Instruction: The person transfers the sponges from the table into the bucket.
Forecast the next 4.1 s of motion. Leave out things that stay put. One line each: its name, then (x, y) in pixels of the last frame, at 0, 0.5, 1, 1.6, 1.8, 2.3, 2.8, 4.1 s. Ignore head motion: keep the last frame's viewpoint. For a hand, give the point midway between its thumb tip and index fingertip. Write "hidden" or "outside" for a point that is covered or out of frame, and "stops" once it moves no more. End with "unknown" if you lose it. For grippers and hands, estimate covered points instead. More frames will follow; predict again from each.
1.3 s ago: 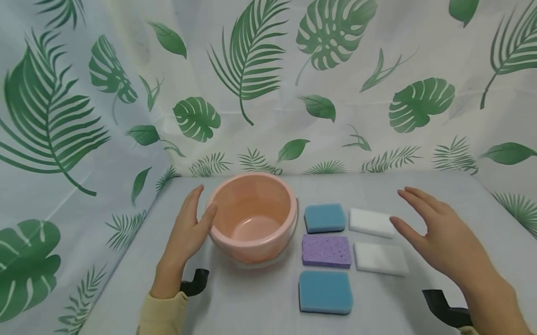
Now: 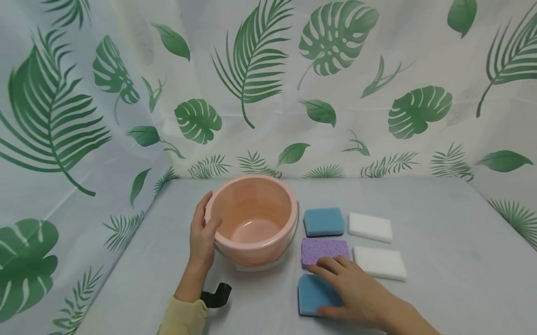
large blue sponge: (321, 296) (322, 297) (322, 297) (324, 287) (331, 274) (349, 234) (343, 205) (266, 191)
right hand: (317, 288) (322, 296) (323, 294) (327, 286) (334, 273) (353, 232) (348, 205) (273, 191)

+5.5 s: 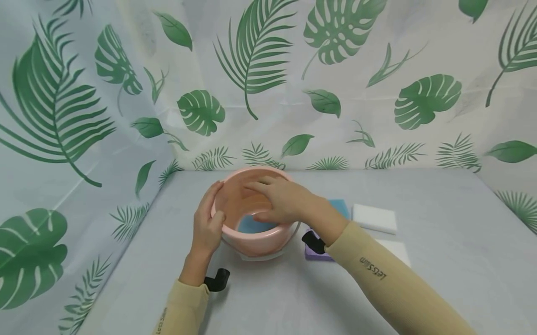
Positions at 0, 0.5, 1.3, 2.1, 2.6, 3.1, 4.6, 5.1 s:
right hand: (258, 202) (260, 198) (285, 188) (333, 202) (338, 212) (350, 226) (378, 249) (377, 251)

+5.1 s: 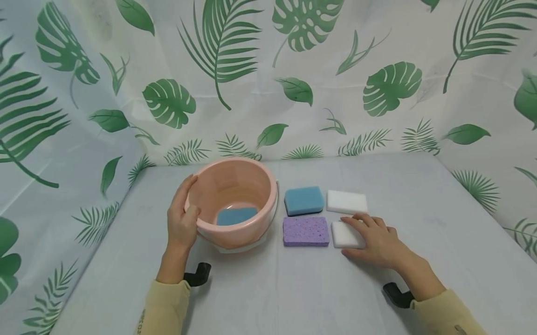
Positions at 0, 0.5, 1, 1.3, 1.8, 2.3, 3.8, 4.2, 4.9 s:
white foam sponge: (351, 234) (351, 234) (354, 224) (352, 213) (348, 208) (336, 195) (247, 179) (235, 183) (224, 194)
right hand: (350, 235) (352, 233) (354, 223) (351, 214) (349, 207) (337, 196) (249, 181) (237, 183) (229, 190)

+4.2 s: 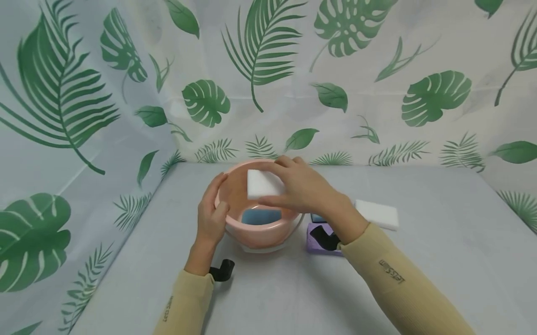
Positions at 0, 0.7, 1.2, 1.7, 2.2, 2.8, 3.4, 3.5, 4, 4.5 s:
white foam sponge: (268, 184) (254, 194) (257, 216) stops
purple sponge: (324, 239) (324, 239) (324, 239) (324, 239) (324, 239) (324, 239) (328, 238) (328, 237) (338, 226) (348, 208)
right hand: (268, 185) (259, 191) (263, 181) (289, 171) (324, 196) (331, 230) (334, 238) (334, 238) (344, 227) (355, 210)

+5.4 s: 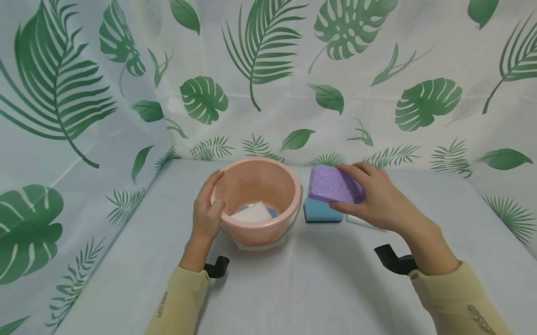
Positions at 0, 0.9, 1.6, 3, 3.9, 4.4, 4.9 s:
purple sponge: (335, 185) (298, 168) (271, 174) (257, 211) stops
right hand: (341, 187) (308, 170) (279, 175) (265, 179) (283, 183) (310, 178) (346, 184)

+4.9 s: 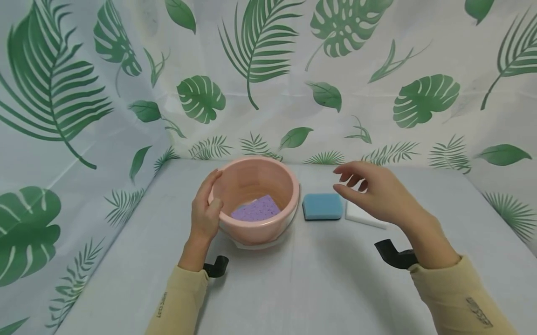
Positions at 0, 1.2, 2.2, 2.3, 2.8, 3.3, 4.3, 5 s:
white foam sponge: (366, 215) (366, 215) (362, 204) (363, 202) (371, 195) (372, 183) (361, 164) (326, 157)
right hand: (344, 182) (370, 205) (371, 208) (372, 206) (374, 198) (374, 185) (364, 168) (328, 162)

